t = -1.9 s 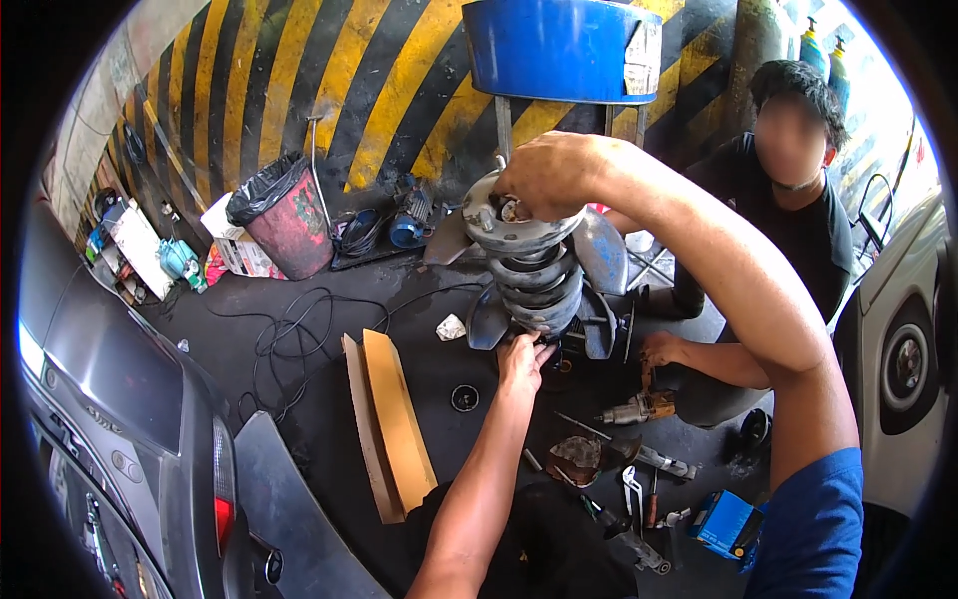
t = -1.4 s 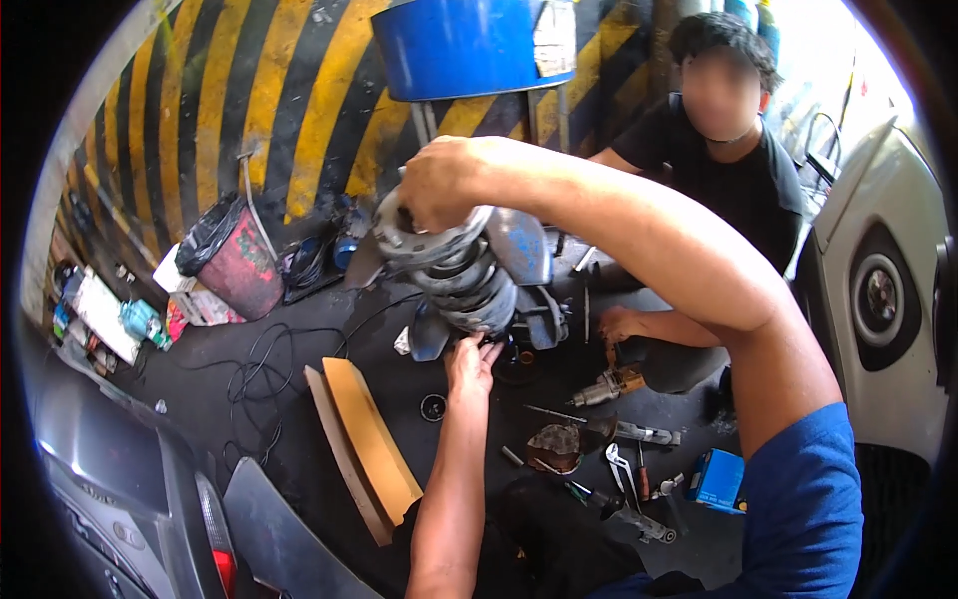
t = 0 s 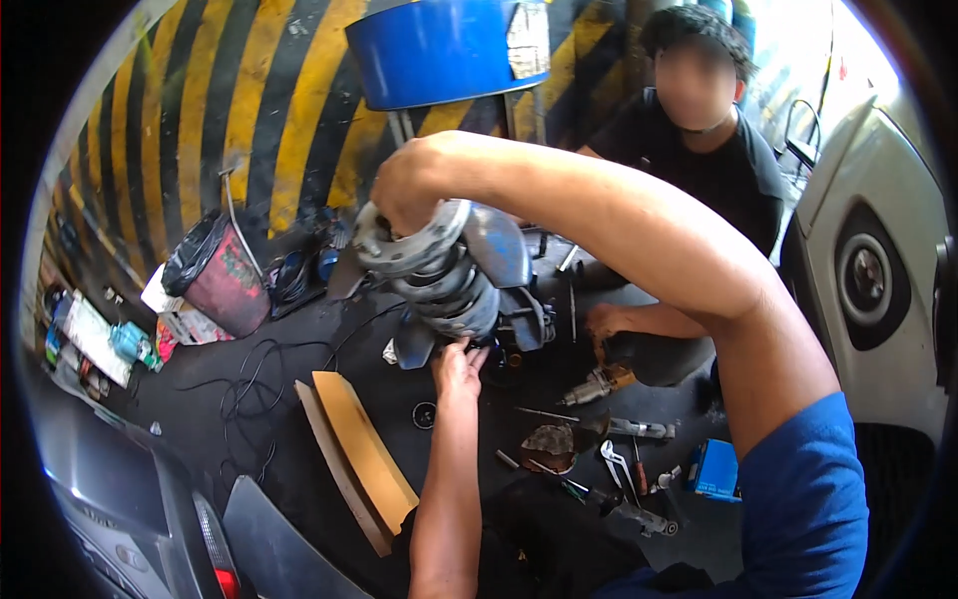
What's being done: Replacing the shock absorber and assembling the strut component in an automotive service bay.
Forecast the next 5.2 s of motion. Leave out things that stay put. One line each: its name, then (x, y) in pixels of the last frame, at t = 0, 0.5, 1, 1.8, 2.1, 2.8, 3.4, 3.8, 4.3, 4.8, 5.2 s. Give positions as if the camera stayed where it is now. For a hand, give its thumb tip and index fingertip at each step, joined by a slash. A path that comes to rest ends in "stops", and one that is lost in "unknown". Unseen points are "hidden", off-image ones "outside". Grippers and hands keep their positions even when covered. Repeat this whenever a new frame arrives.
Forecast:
deep steel socket: (507, 460) (507, 460) (507, 460) (502, 435) (594, 274) (406, 211) (405, 207) (410, 207) (416, 212) (410, 206) (420, 216)
right hand: (402, 221)/(410, 213) (427, 146)/(431, 133) (548, 422)/(553, 418) (506, 444)/(513, 437) (606, 287)/(588, 271) (411, 205)/(402, 196) (393, 206)/(400, 180) (382, 211)/(391, 184) (384, 207)/(406, 179) (392, 197)/(393, 172) (390, 205)/(409, 176)

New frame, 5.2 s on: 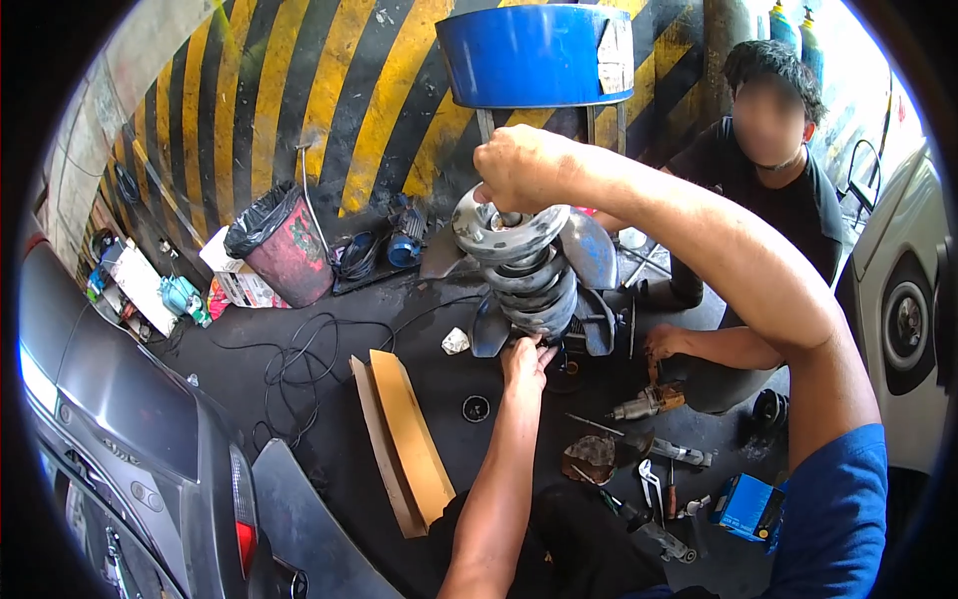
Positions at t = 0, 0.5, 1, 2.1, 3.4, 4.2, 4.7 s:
deep steel socket: (509, 214) (509, 211) (510, 210) (505, 196) stops
left hand: (539, 329)/(531, 322) (539, 329)/(529, 321) (543, 325)/(531, 319) (540, 324)/(533, 314) (528, 317)/(519, 309) (522, 324)/(513, 316) (525, 320)/(520, 308)
right hand: (486, 199)/(505, 175) (485, 199)/(499, 176) (499, 194)/(515, 179) (520, 170)/(505, 156) (608, 456)/(608, 456) (560, 443)/(559, 440) (637, 481)/(641, 478)

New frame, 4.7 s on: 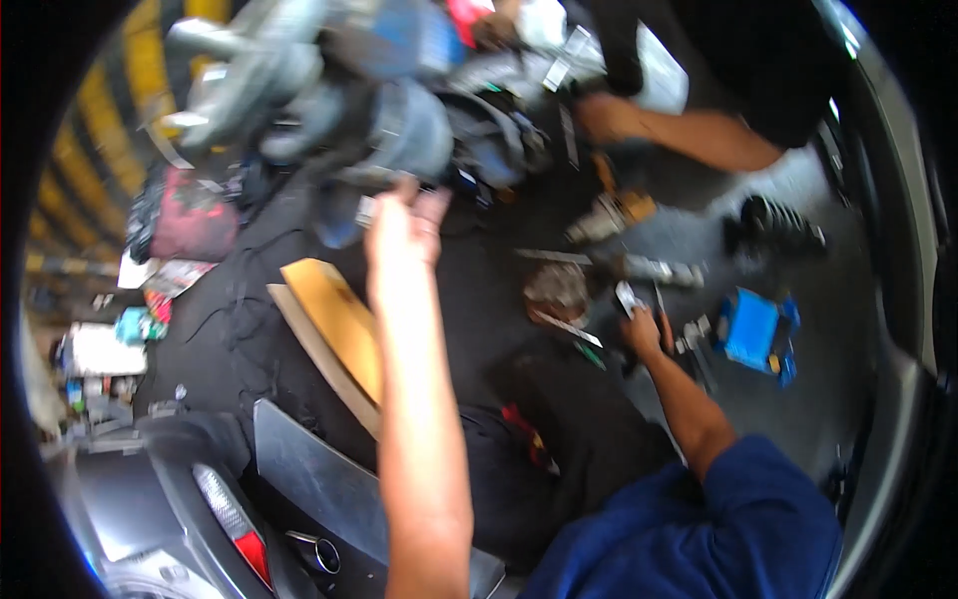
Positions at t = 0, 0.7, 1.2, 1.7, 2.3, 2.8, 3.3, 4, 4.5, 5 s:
deep steel socket: (205, 37) (205, 37) (205, 37) (205, 37) (205, 37) (205, 37) (271, 55) (249, 68) (263, 61) (249, 57)
left hand: (417, 167)/(411, 152) (421, 165)/(407, 156) (418, 161)/(410, 156) (434, 171)/(426, 161) (435, 170)/(430, 163) (356, 225)/(334, 202) outside outside outside unknown
right hand: (630, 315)/(634, 311) (606, 199)/(594, 175) (627, 299)/(633, 290) unknown

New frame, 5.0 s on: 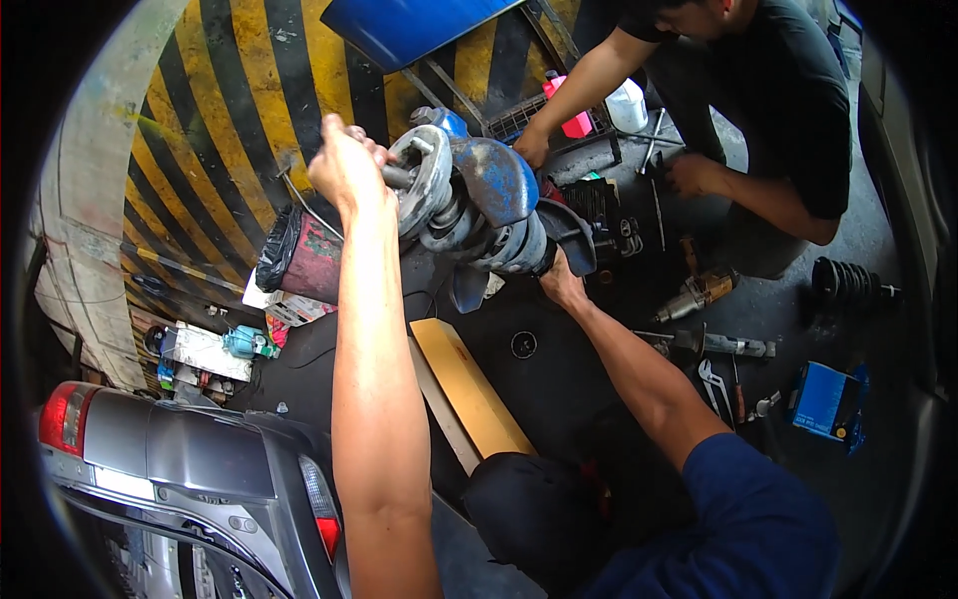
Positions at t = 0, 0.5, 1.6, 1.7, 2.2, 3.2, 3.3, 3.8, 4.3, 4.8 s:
deep steel socket: (394, 175) (400, 342) (449, 343) (460, 351) (524, 310) (533, 302) (544, 298) (533, 306) stops
left hand: (332, 106)/(354, 130) (353, 335)/(368, 343) (455, 312)/(459, 318) (473, 322)/(476, 323) (520, 282)/(520, 278) (524, 269)/(527, 267) (528, 267)/(530, 265) (535, 284)/(532, 286) stops

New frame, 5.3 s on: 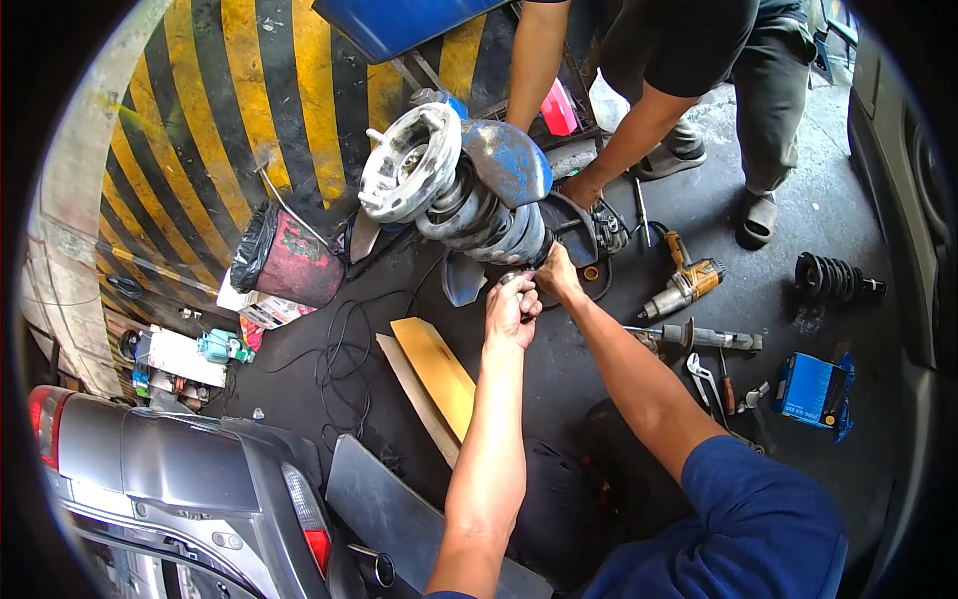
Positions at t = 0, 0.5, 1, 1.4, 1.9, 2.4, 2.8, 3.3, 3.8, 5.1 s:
right hand: (525, 261)/(534, 245) (521, 257)/(531, 239) (527, 256)/(533, 238) (531, 262)/(542, 242) (541, 268)/(560, 233) (610, 331)/(617, 330) (685, 379)/(694, 392) (595, 327)/(604, 313) (550, 282)/(568, 267) (573, 299)/(578, 275)

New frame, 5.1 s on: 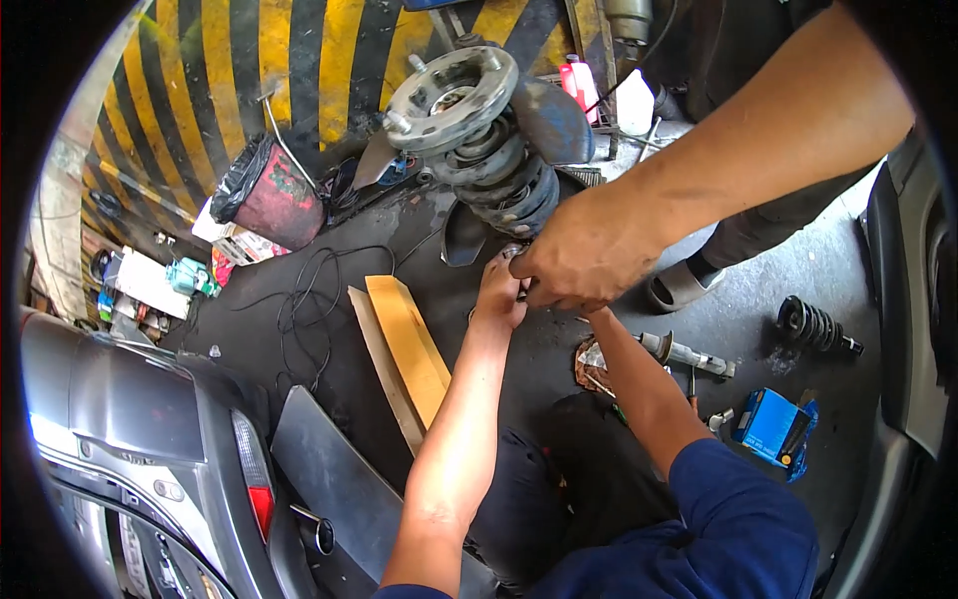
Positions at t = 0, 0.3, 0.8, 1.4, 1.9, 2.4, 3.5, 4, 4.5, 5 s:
deep steel socket: (518, 276) (522, 288) (512, 229) (811, 161) stops
thin metal rod: hidden hidden hidden (624, 52) (625, 141) (591, 256) (621, 162) (570, 266) (571, 264) (564, 268)
left hand: (525, 248)/(532, 244) (518, 251)/(533, 239) (452, 212)/(502, 182) (548, 261)/(521, 243) (535, 264)/(512, 239) (539, 271)/(525, 244) (522, 242)/(538, 237) stops
right hand: (556, 289)/(566, 265) (559, 291)/(567, 271) (546, 289)/(554, 276) (647, 82)/(578, 97) (646, 125)/(617, 149) (602, 239)/(584, 250) (646, 140)/(607, 165) (589, 241)/(577, 267) (590, 242)/(582, 271) (576, 266)/(580, 261)

